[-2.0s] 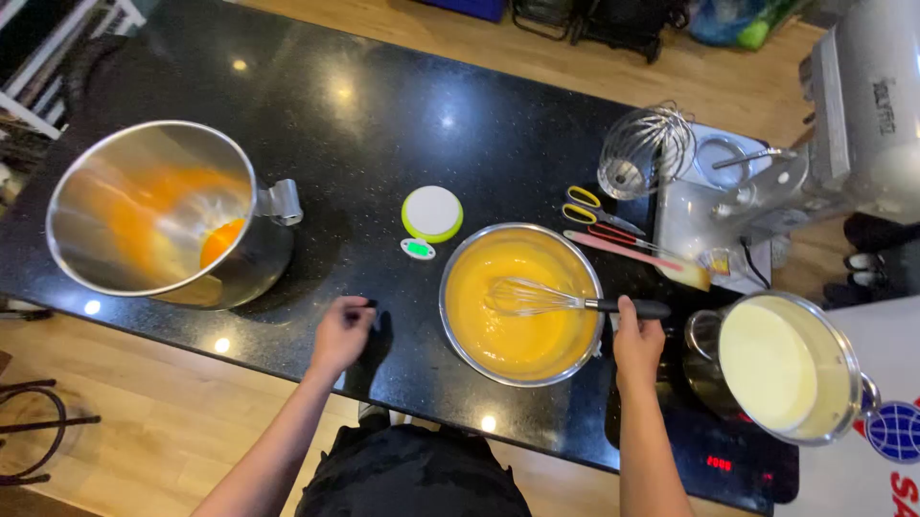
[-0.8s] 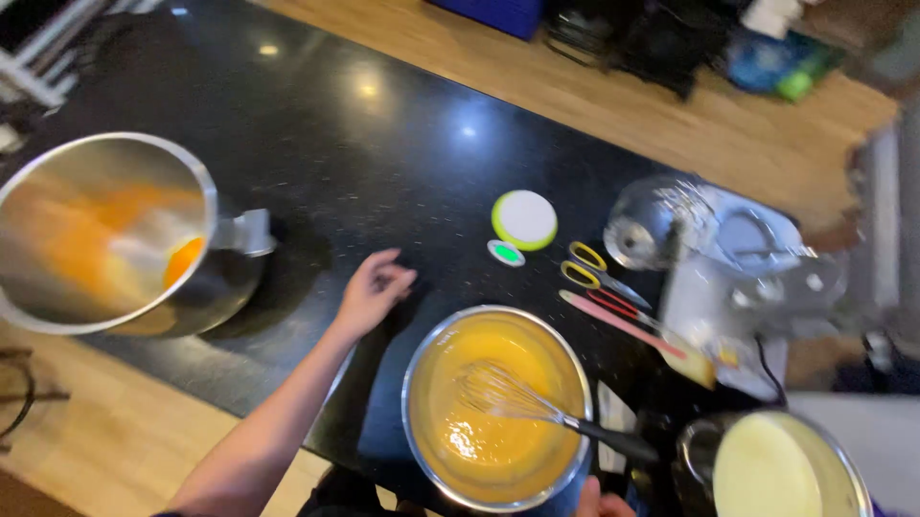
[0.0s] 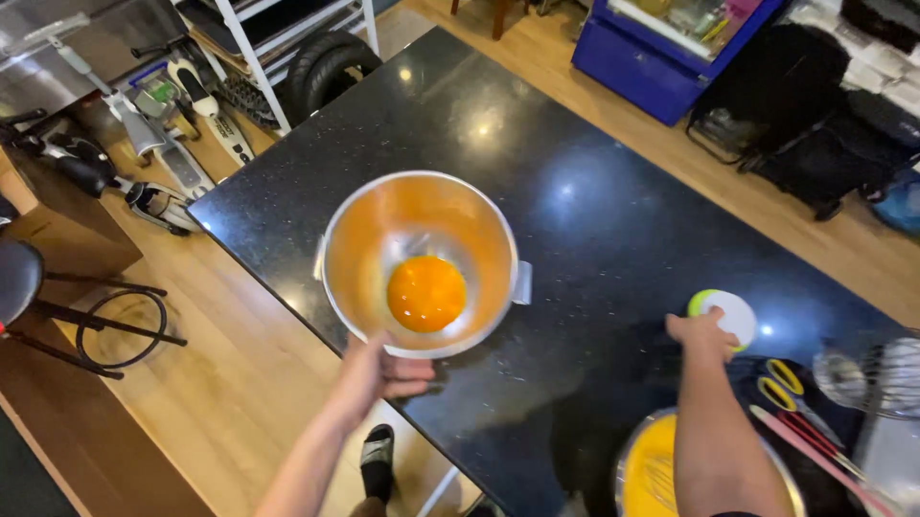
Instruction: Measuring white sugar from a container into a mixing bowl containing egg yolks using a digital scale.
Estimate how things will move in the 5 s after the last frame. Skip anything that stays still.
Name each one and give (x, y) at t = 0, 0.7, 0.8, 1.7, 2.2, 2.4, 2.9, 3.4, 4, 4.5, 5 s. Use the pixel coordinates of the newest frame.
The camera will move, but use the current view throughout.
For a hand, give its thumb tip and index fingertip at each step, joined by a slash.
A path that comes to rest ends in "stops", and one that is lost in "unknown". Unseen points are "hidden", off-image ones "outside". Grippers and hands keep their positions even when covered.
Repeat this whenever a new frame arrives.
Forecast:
green and white digital scale: (722, 320) (527, 331) (507, 336) (482, 348) (473, 355) stops
large steel mixer bowl with egg yolks: (420, 266) (417, 271) (428, 255) (496, 255) (505, 253) (502, 244) (497, 240) (503, 293) stops
teal plastic box lid: hidden hidden (441, 454) (441, 454) (441, 454) (441, 454) (441, 454) (441, 454) (473, 422) (489, 464) (535, 466)
left hand: (384, 329)/(407, 334) (382, 340)/(399, 331) (390, 319)/(411, 316) (456, 303)/(479, 321) (449, 312)/(451, 329) (388, 285)/(403, 275) (401, 269)/(430, 298) (402, 375)/(414, 364) (431, 393)/(425, 381) (467, 461)/(465, 452) (488, 458)/(490, 447)
right hand: (671, 319)/(723, 309) (501, 357)/(509, 348) (479, 361)/(486, 351) (488, 339)/(521, 324) (509, 333)/(523, 326) (539, 332)/(528, 319) (559, 340)/(529, 309) outside/(534, 459) (450, 476)/(478, 481) (467, 483)/(498, 502) (488, 499)/(513, 498)

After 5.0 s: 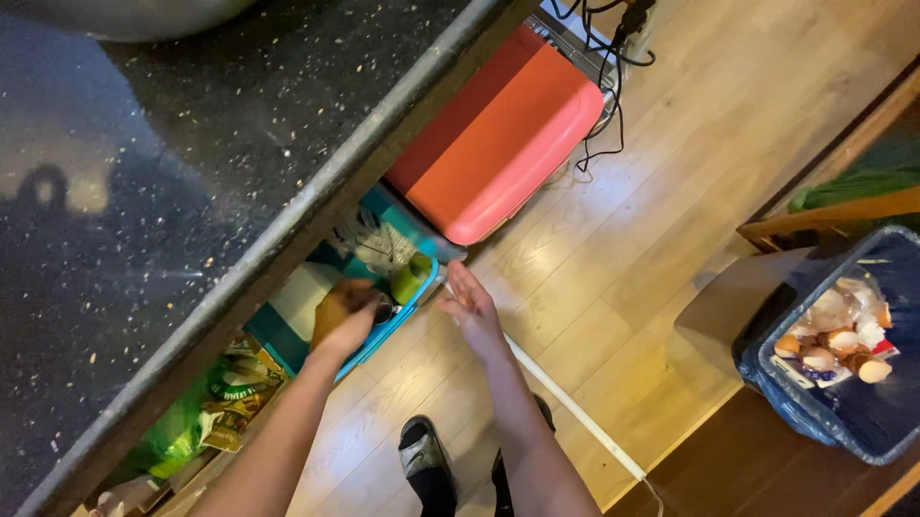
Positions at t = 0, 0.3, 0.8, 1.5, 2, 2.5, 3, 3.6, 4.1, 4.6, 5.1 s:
left hand: (375, 292)/(367, 284) (349, 220)/(334, 209) (331, 239)/(322, 232) unknown
right hand: (446, 303)/(460, 263) (470, 302)/(470, 289) (493, 349)/(488, 343) outside unknown

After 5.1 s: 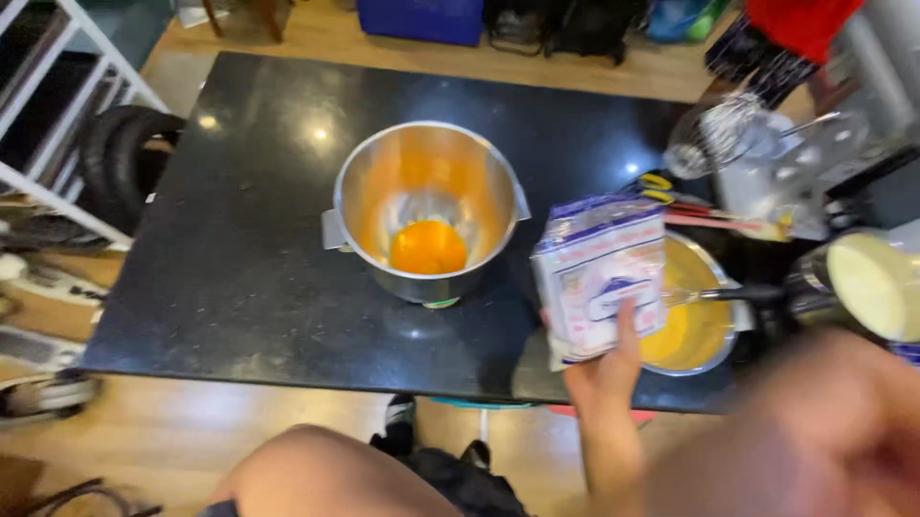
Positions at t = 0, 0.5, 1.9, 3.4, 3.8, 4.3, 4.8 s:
white and purple sugar bag: (601, 279) (577, 236) (549, 214) (496, 342) (506, 330) (499, 335) hidden
left hand: outside/(791, 376) (489, 182)/(493, 170) (465, 202)/(464, 200) (496, 361)/(484, 362) (514, 345)/(509, 333) (476, 348)/(470, 329) (462, 359)/(445, 336)
right hand: (636, 296)/(602, 266) (599, 263)/(612, 236) (567, 241)/(589, 215) (535, 494)/(521, 481) (543, 510)/(531, 498) (539, 460)/(529, 452) (522, 463)/(513, 455)

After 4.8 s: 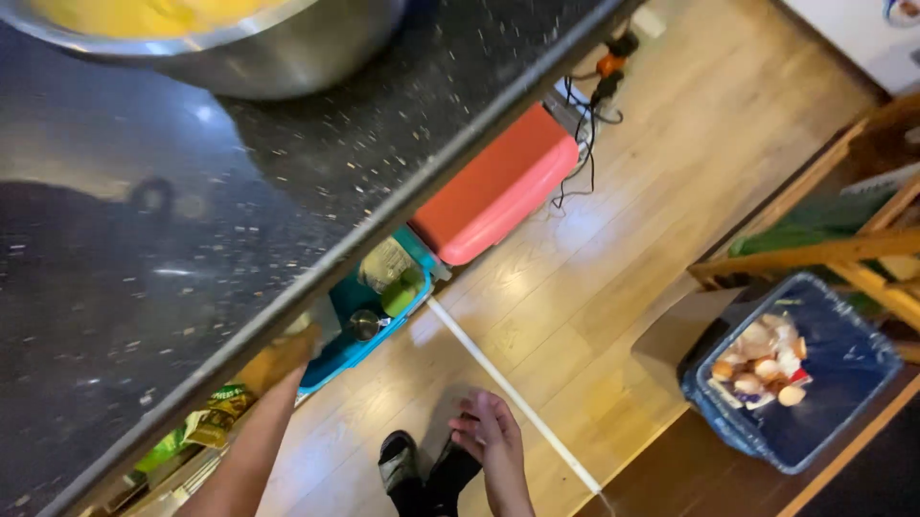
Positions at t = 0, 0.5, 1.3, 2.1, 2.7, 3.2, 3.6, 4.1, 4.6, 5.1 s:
translucent flip-lid sugar container: (312, 326) (331, 372) outside hidden hidden hidden hidden hidden hidden hidden
left hand: (321, 324)/(279, 314) (315, 371)/(284, 362) outside unknown
right hand: (482, 396)/(470, 391) (360, 316)/(380, 291) (508, 489)/(482, 469) unknown

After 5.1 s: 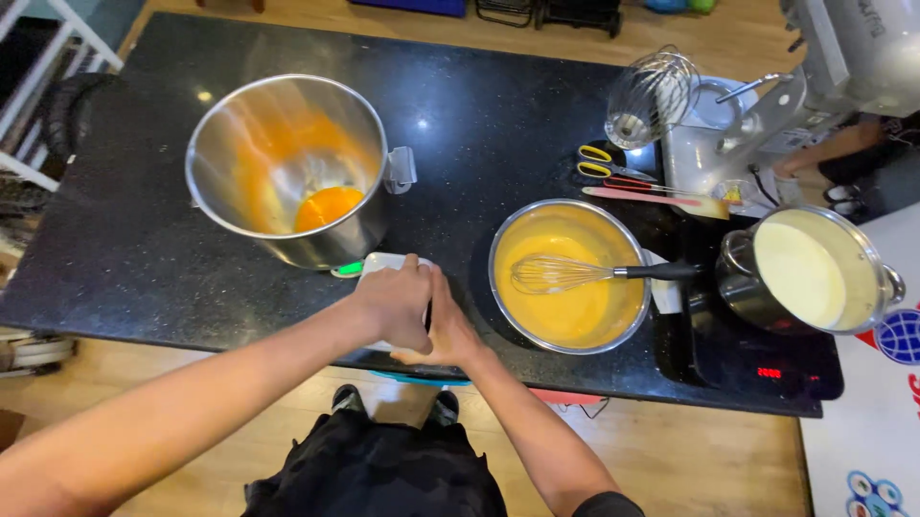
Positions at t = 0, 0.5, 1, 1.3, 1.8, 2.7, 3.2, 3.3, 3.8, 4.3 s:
translucent flip-lid sugar container: (391, 290) (398, 311) (395, 312) (393, 318) (398, 321) (341, 356) (87, 293) (64, 279) (112, 219) (137, 211)
left hand: (415, 347)/(417, 274) (417, 268)/(416, 256) (391, 310)/(372, 259) (362, 331)/(353, 284) (364, 306)/(372, 285) (321, 378)/(315, 294) (68, 261)/(32, 193) (39, 229)/(15, 169) (104, 136)/(83, 118) (152, 130)/(125, 119)
right hand: (395, 357)/(429, 262) (414, 365)/(424, 257) (399, 379)/(446, 290) (357, 375)/(435, 327) (396, 368)/(441, 319) (345, 399)/(382, 328) (96, 348)/(172, 259) (79, 345)/(159, 258) (157, 297)/(179, 269) (176, 280)/(192, 274)

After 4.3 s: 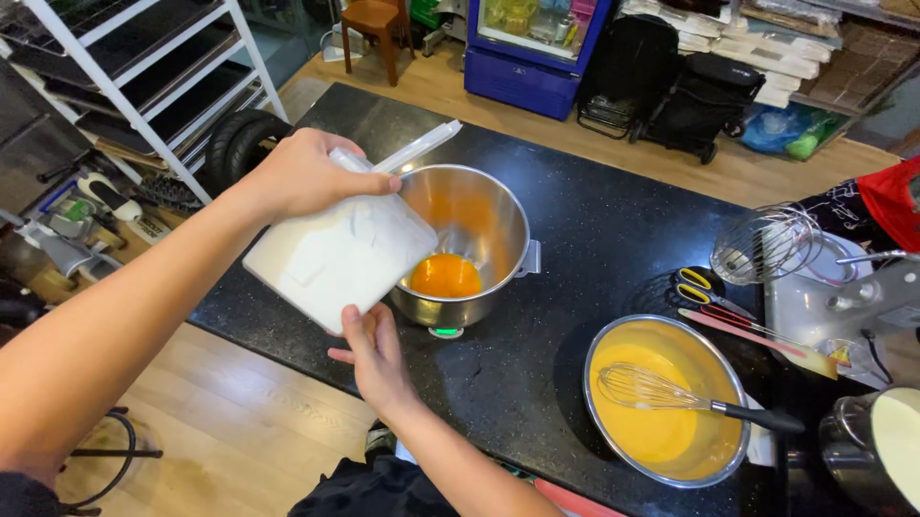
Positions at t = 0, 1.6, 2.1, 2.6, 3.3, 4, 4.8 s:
translucent flip-lid sugar container: (341, 247) (250, 275) (287, 278) (325, 281) (336, 216) (324, 229) (338, 250)
left hand: (387, 191)/(352, 174) (236, 256)/(203, 216) unknown
right hand: (352, 310)/(350, 305) (480, 365)/(485, 353) (726, 424)/(729, 426) (658, 386)/(659, 385) (517, 241)/(505, 237) (386, 261)/(407, 160) (337, 282)/(327, 274)

